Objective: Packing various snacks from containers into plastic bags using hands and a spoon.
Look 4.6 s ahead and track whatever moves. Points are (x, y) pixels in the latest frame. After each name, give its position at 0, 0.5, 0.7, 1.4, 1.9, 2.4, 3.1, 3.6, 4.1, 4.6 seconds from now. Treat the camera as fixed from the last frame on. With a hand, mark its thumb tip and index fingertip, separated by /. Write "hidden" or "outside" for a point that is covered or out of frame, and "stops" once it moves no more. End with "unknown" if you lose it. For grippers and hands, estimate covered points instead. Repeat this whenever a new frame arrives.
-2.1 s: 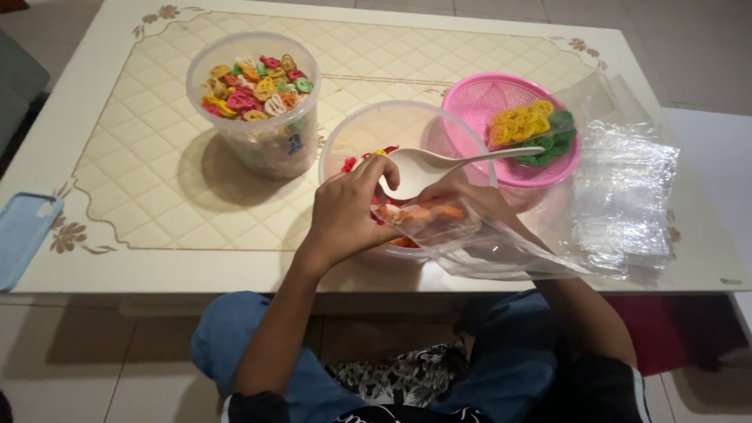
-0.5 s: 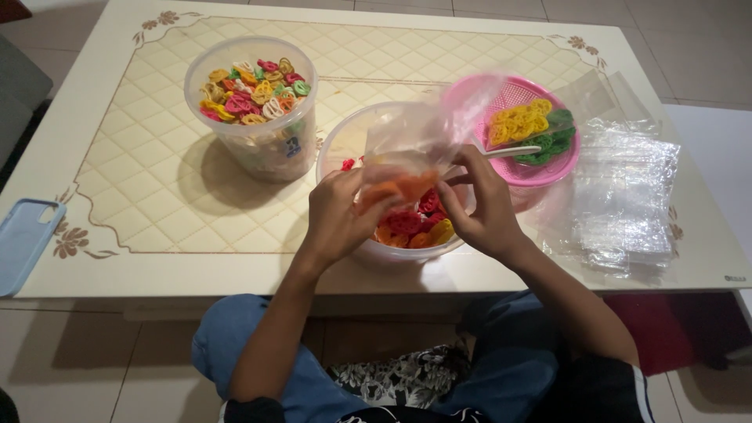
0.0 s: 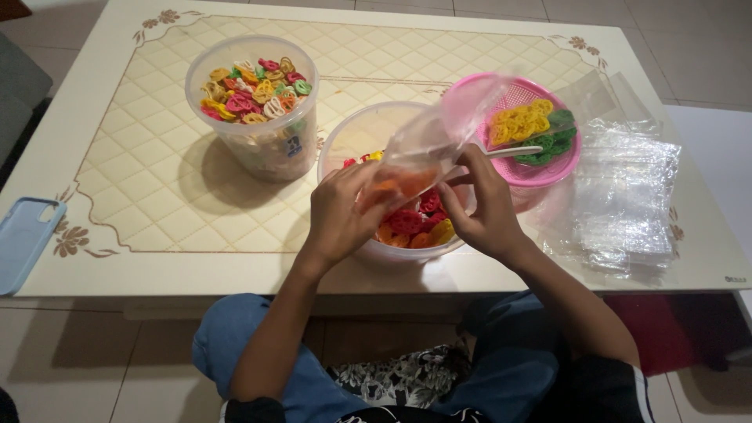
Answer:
clear plastic bag with orange crackers: (432, 143) (433, 151) (430, 132) (431, 128) (431, 125) stops
left hand: (397, 200)/(391, 180) (403, 205)/(391, 185) (398, 194)/(387, 178) (405, 191)/(380, 158) (406, 199)/(388, 173) (399, 201)/(386, 159) (405, 201)/(382, 169) (396, 199)/(384, 175) (397, 204)/(386, 181) (403, 214)/(391, 186)
right hand: (438, 184)/(445, 146) (438, 186)/(444, 144) (436, 184)/(441, 140) (436, 184)/(445, 131) (431, 211)/(425, 164) (432, 203)/(435, 168) (443, 200)/(458, 196) (446, 195)/(462, 193) (451, 189)/(462, 194) (434, 201)/(453, 204)

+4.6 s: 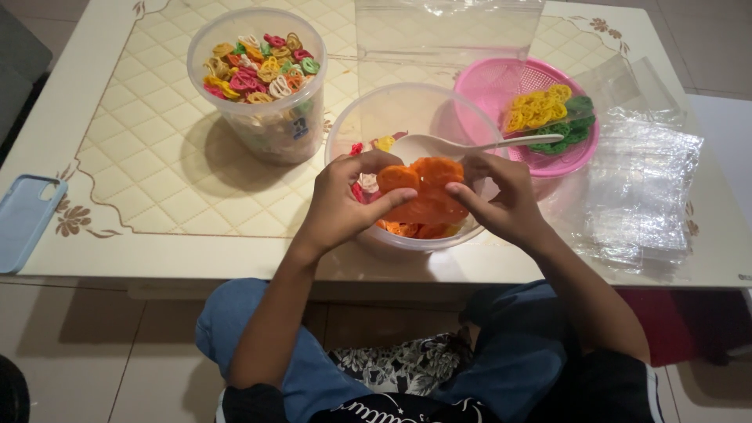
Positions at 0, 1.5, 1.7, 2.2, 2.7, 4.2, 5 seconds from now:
clear plastic bag with orange crackers: (439, 106) (435, 141) (482, 224) (459, 217) (423, 201) (305, 145) (301, 154)
left hand: (412, 198)/(401, 169) (431, 221)/(419, 148) (445, 305)/(463, 182) (471, 352)/(509, 177) (489, 299)/(448, 138) (372, 151)/(349, 95) (382, 162)/(335, 94)
right hand: (444, 186)/(464, 189) (454, 164)/(466, 138) (482, 165)/(465, 142) (444, 228)/(448, 138) (418, 216)/(418, 159) (459, 155)/(467, 126) (470, 150)/(476, 147)

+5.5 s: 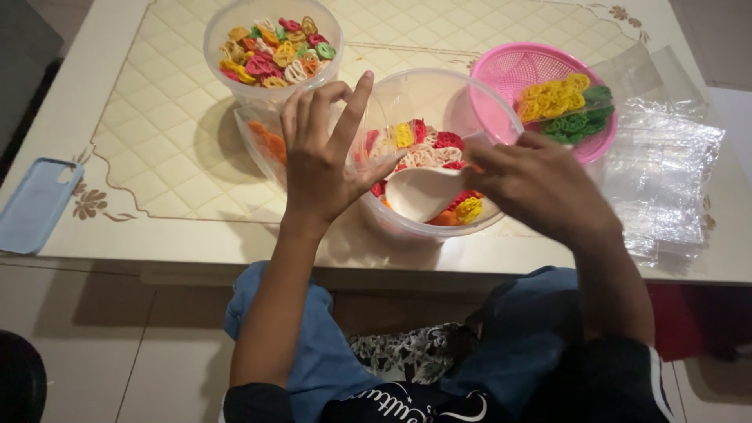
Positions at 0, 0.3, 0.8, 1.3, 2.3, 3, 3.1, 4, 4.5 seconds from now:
white plastic spoon: (456, 182) (439, 171) (471, 146) (509, 89) (479, 173) (466, 140) (450, 166) stops
orange flower-shaped cracker: hidden (392, 207) (405, 169) (436, 67) hidden hidden hidden hidden hidden
left hand: (406, 146)/(368, 78) (403, 144)/(364, 79) (404, 138)/(353, 69) (406, 146)/(352, 68) (406, 148)/(344, 69) stops
right hand: (481, 188)/(462, 177) (452, 167)/(449, 171) (491, 145)/(486, 139) (524, 94)/(537, 91) (494, 178)/(502, 179) (503, 138)/(481, 127) (467, 166)/(452, 157) (462, 164)/(455, 161) (455, 163)/(449, 159)

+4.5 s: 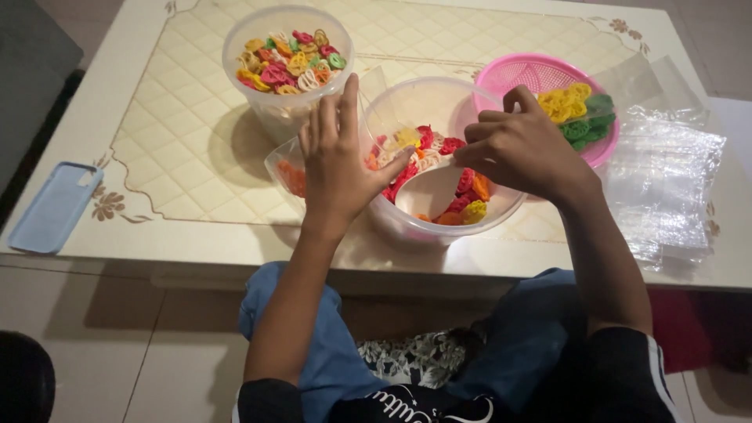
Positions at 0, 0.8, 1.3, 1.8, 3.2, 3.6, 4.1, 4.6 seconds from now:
white plastic spoon: (454, 172) (451, 165) (512, 102) (501, 83) (485, 172) (473, 172) (463, 176) (466, 175)
orange flower-shaped cracker: (424, 219) (420, 207) (444, 118) hidden hidden hidden hidden hidden
right hand: (460, 165)/(455, 162) (460, 155)/(462, 158) (531, 87)/(536, 81) (522, 66)/(535, 73) (490, 166)/(501, 160) (478, 166)/(503, 164) (465, 172)/(465, 160) (468, 169)/(467, 156)

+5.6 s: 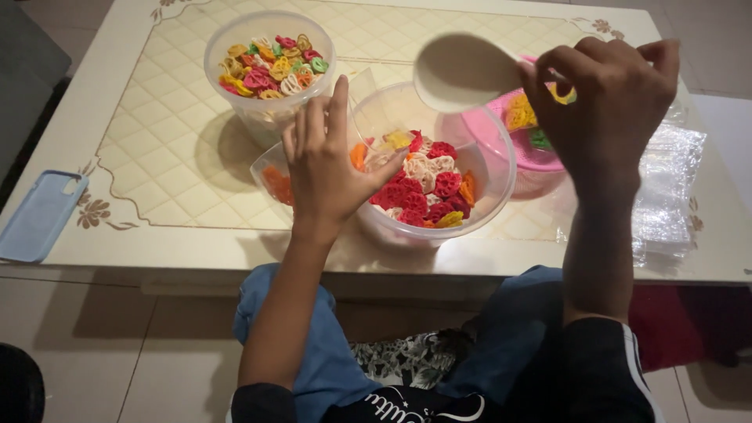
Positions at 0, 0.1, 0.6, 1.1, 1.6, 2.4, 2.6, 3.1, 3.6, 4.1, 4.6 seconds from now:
white plastic spoon: (515, 73) (509, 102) (444, 173) (456, 138) (439, 181) (453, 177) (438, 188) (437, 188) (441, 181) (493, 117) (463, 95)
orange flower-shaped cracker: hidden hidden hidden hidden hidden hidden (420, 225) (416, 219) (399, 216) (429, 114) (361, 131)
right hand: (520, 52)/(541, 72) (515, 83)/(528, 88) (440, 172)/(448, 164) (460, 126)/(479, 123) (441, 179)/(445, 176) (464, 170)/(474, 173) (439, 181)/(457, 190) (439, 186)/(461, 191) (450, 174)/(453, 175) (500, 110)/(516, 116) (473, 89)/(486, 98)

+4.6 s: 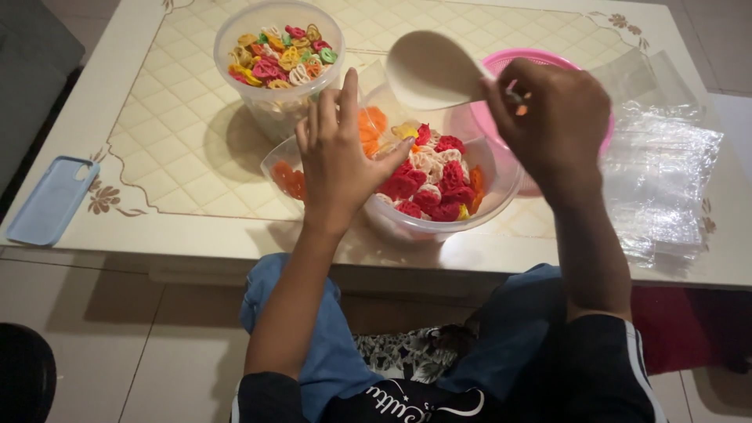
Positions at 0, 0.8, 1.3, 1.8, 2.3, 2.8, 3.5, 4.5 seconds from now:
clear plastic bag with orange crackers: (341, 143) (381, 141) (452, 82) (438, 84) (469, 87) (439, 74) (447, 84) (433, 93)
white plastic spoon: (476, 85) (468, 158) stops
left hand: (410, 138)/(351, 70) (473, 170)/(370, 71) (428, 61)/outside (427, 139)/(428, 99) (437, 141)/(439, 124) (426, 120)/(428, 107) (428, 145)/(441, 118) (430, 144)/(441, 119)
right hand: (485, 80)/(499, 89) (414, 222)/(406, 181) (461, 128)/(465, 148) (459, 107)/(461, 122) (440, 137)/(453, 138) (441, 157)/(445, 147) (437, 166)/(448, 146) (442, 167)/(474, 158)

